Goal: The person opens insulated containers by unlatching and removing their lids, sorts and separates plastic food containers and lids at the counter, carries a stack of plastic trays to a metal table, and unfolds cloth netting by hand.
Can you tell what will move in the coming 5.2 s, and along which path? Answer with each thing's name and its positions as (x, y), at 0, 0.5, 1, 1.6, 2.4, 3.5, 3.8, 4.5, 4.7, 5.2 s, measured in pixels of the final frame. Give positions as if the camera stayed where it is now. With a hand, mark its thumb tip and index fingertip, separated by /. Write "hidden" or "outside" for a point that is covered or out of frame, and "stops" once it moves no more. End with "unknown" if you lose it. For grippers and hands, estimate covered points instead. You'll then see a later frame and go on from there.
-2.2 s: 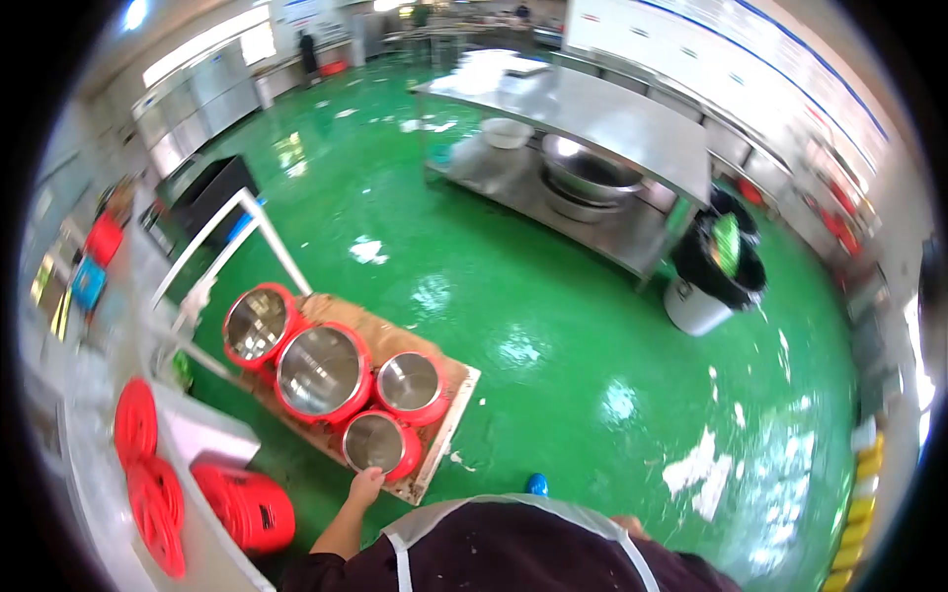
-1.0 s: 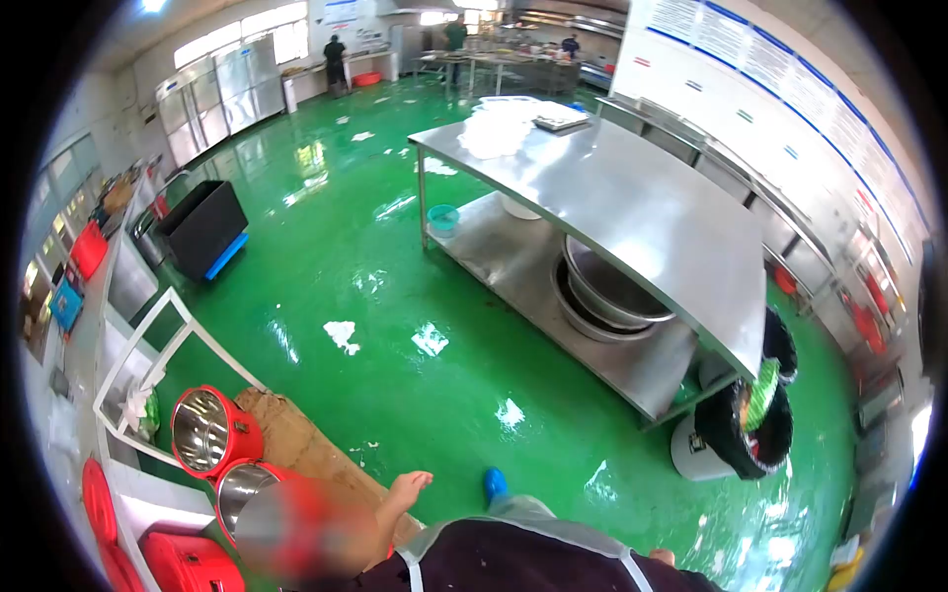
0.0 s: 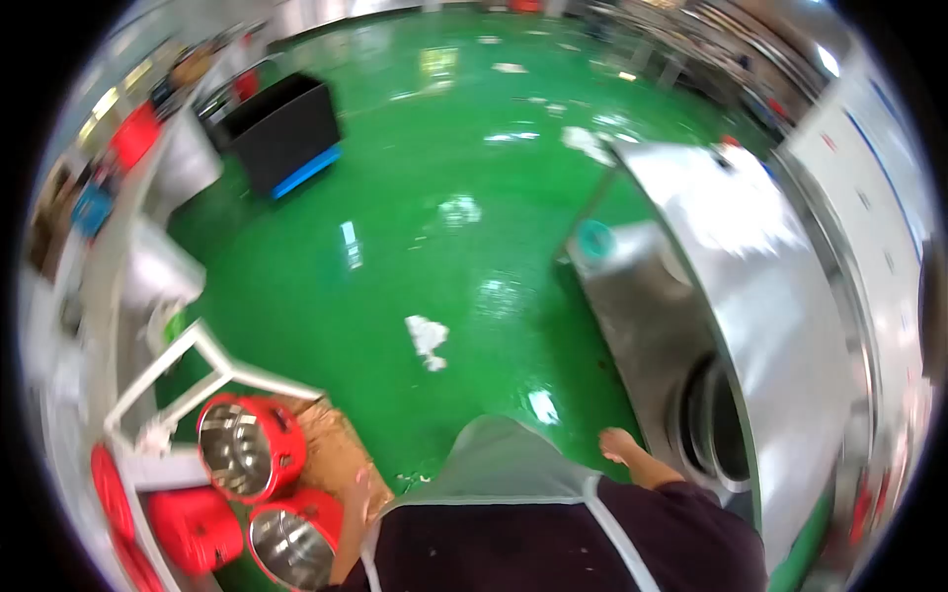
clear plastic tray lids: hidden hidden (59, 365) (59, 365) (59, 365) (53, 403) (100, 480) (86, 454) stops
stack of plastic compartment trays: hidden hidden (78, 378) (78, 378) (78, 378) (78, 378) (78, 378) (68, 362) (73, 312) (80, 280)
left hand: (372, 473)/(370, 474) (212, 386)/(210, 396) (154, 352)/(150, 377) (151, 355)/(132, 368) (56, 344)/(57, 362) (53, 408)/(54, 412) (86, 465)/(91, 469) (62, 415)/(62, 426) (45, 360)/(46, 364) (43, 259)/(46, 262)
right hand: (608, 451)/(608, 448) (471, 253)/(468, 253) (381, 204)/(384, 204) (270, 184)/(270, 183) (103, 263)/(103, 268) (85, 289)/(86, 291) (77, 306)/(78, 309) (57, 326)/(58, 326) (60, 295)/(60, 296) (69, 248)/(67, 249)

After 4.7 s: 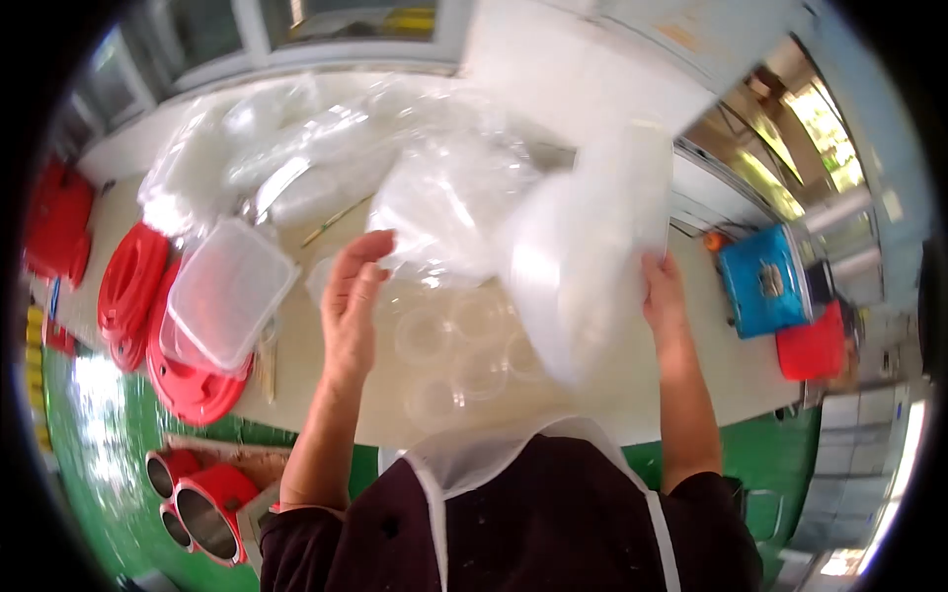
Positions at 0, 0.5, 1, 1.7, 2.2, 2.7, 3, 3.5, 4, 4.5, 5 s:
stack of plastic compartment trays: (590, 252) (637, 350) (698, 356) (671, 434) (562, 446) (590, 410) (591, 420) (599, 396) (566, 446) (559, 462) (583, 438)
left hand: (368, 269)/(376, 237) (784, 343)/(762, 287) (818, 356)/(812, 362) (803, 573)/(837, 449) outside outside/(692, 563) (799, 512)/(779, 434) (810, 338)/(794, 347) (677, 516)/(709, 456) outside/(677, 519) (697, 509)/(715, 459)
right hand: (641, 254)/(641, 240) (730, 335)/(734, 315) (836, 362)/(849, 341) (846, 473)/(861, 461) (766, 580)/(788, 587) (763, 534)/(797, 573) (819, 426)/(866, 419) (824, 370)/(849, 341) (793, 461)/(818, 436) (758, 485)/(784, 453) (787, 418)/(804, 405)

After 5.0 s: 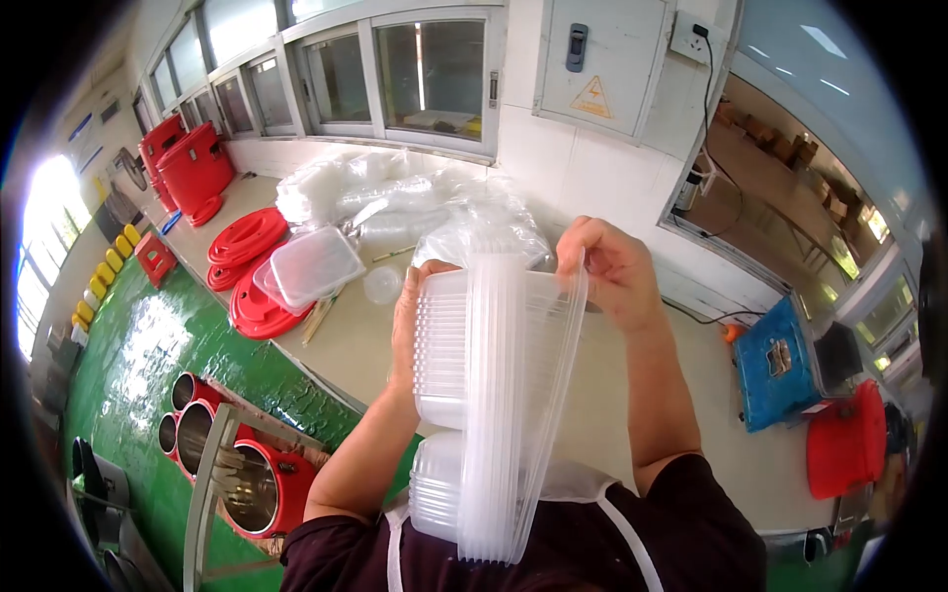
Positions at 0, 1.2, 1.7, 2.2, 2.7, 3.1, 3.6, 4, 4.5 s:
stack of plastic compartment trays: (486, 403) (569, 366) (540, 358) (536, 355) (424, 384) (407, 398) (453, 392) (555, 400) (667, 445)
left hand: (411, 263)/(465, 283) (520, 247)/(563, 283) (503, 252)/(546, 284) (490, 249)/(530, 281) (387, 281)/(427, 296) (377, 292)/(414, 308) (409, 276)/(451, 295) (547, 290)/(571, 297) (398, 393)/(395, 390)
right hand: (558, 281)/(575, 268) (608, 297)/(628, 272) (589, 275)/(595, 249) (574, 270)/(579, 246) (445, 280)/(460, 262) (438, 286)/(443, 266) (482, 274)/(478, 259) (626, 278)/(617, 276) (718, 416)/(731, 405)

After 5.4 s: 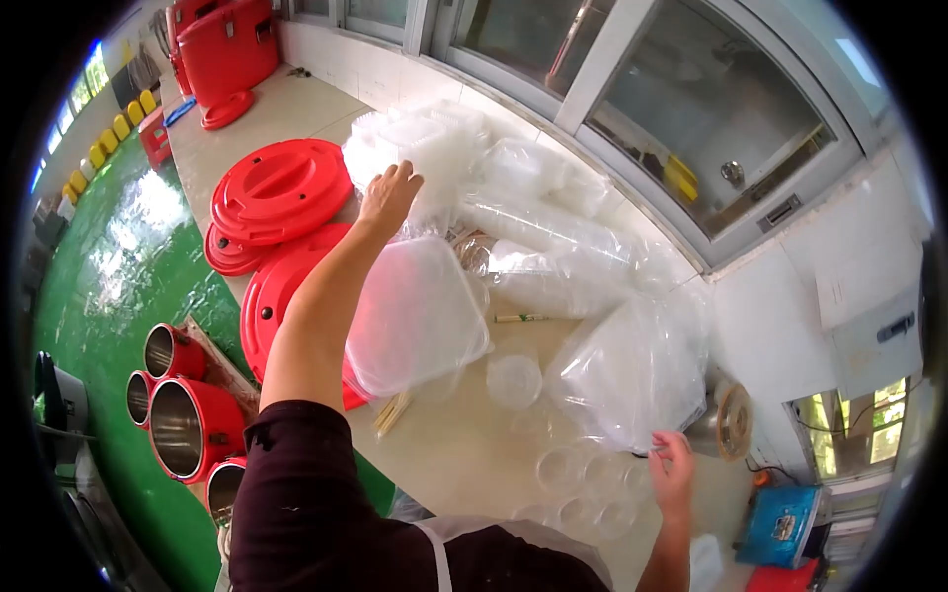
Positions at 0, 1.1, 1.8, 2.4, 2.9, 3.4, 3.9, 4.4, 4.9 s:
stack of plastic compartment trays: (705, 564) (705, 564) (705, 564) (705, 564) (705, 564) (705, 564) (705, 564) (679, 573) (702, 552)
clear plastic compartment tray: hidden (398, 149) (386, 123) (419, 71) (549, 65) (822, 520) outside outside outside
left hand: (411, 187)/(416, 180) (417, 182)/(365, 158) (419, 157)/(402, 127) (425, 176)/(415, 163) (452, 121)/(441, 85) (674, 485)/(712, 426) outside (676, 572)/(674, 556) (697, 541)/(707, 528)
right hand: (655, 452)/(659, 434) (410, 172)/(410, 168) (423, 113)/(427, 113) (466, 43)/(469, 41) (726, 2)/outside unknown

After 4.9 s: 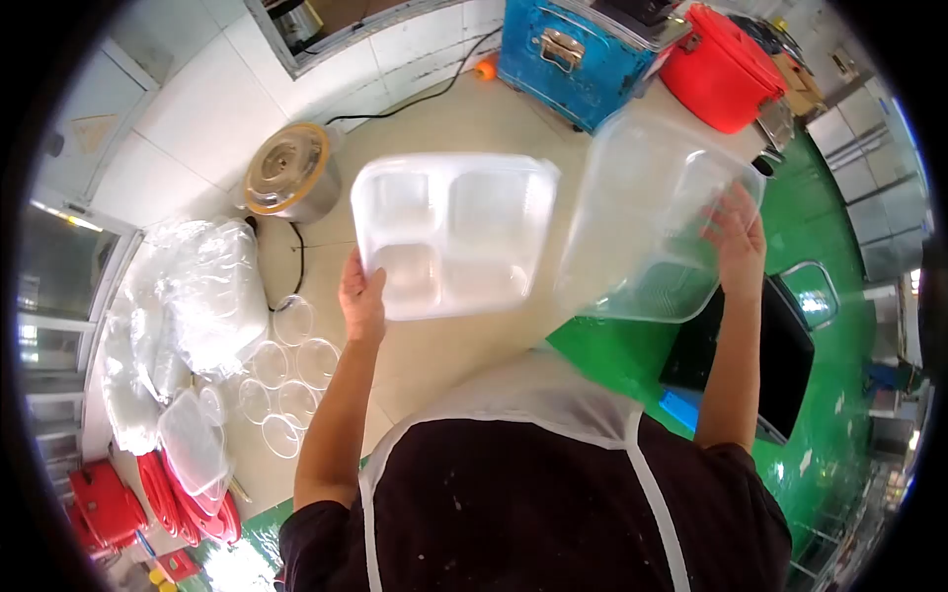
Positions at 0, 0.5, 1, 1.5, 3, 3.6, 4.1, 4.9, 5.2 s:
stack of plastic compartment trays: (453, 235) (397, 271) (419, 301) (397, 317) (409, 324) (408, 320) (375, 310) (393, 320) (413, 311)
clear plastic compartment tray: (659, 219) (565, 207) (546, 224) stops
clear plastic compartment tray: hidden hidden hidden hidden (406, 301) (558, 117) (557, 206) (544, 209) (544, 209)
left hand: (381, 271)/(371, 247) (354, 305)/(348, 292) (420, 284)/(416, 272) (401, 323)/(395, 296) (338, 292)/(309, 268) (327, 375)/(315, 338) (305, 294)/(309, 246) (351, 230)/(338, 213) (391, 237)/(366, 214)
right hand: (732, 213)/(733, 190) (605, 189)/(623, 153) (471, 311)/(440, 249) (456, 262)/(451, 256) (474, 326)/(471, 324) (613, 198)/(611, 193) (632, 243)/(622, 237) (401, 314)/(403, 306) (424, 292)/(419, 298)

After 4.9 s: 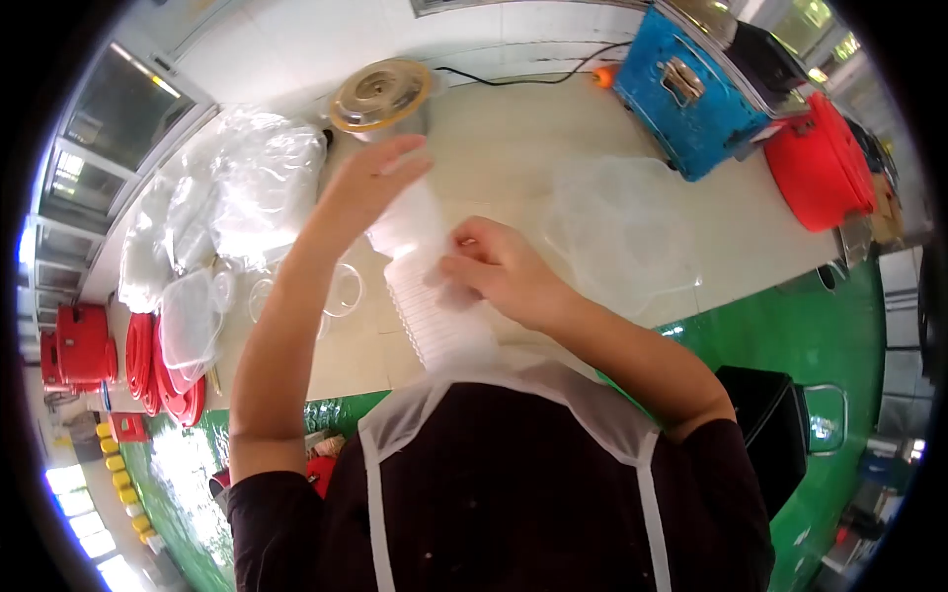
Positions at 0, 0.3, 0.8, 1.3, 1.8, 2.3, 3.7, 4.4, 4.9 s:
stack of plastic compartment trays: (430, 274) (450, 271) (446, 268) (464, 281) (433, 306) (420, 287) (431, 271) (401, 273) (417, 279)
clear plastic compartment tray: hidden hidden (469, 235) (619, 108) (685, 187) (664, 201) (651, 202) stops
clear plastic compartment tray: hidden hidden hidden hidden hidden hidden (455, 225) (690, 177) (659, 198)
left hand: (423, 165)/(417, 147) (460, 188)/(444, 159) (438, 193)/(426, 161) (390, 226)/(387, 228) (386, 235)/(345, 255) (445, 203)/(412, 191) (380, 209)/(368, 170) (354, 193)/(365, 172) (440, 165)/(432, 173)
right hand: (441, 266)/(446, 259) (472, 254)/(465, 259) (488, 243)/(483, 248) (727, 139)/(731, 120) (704, 268)/(699, 264) (665, 272)/(663, 251) (499, 265)/(488, 283) (725, 253)/(722, 245) (480, 275)/(474, 270)

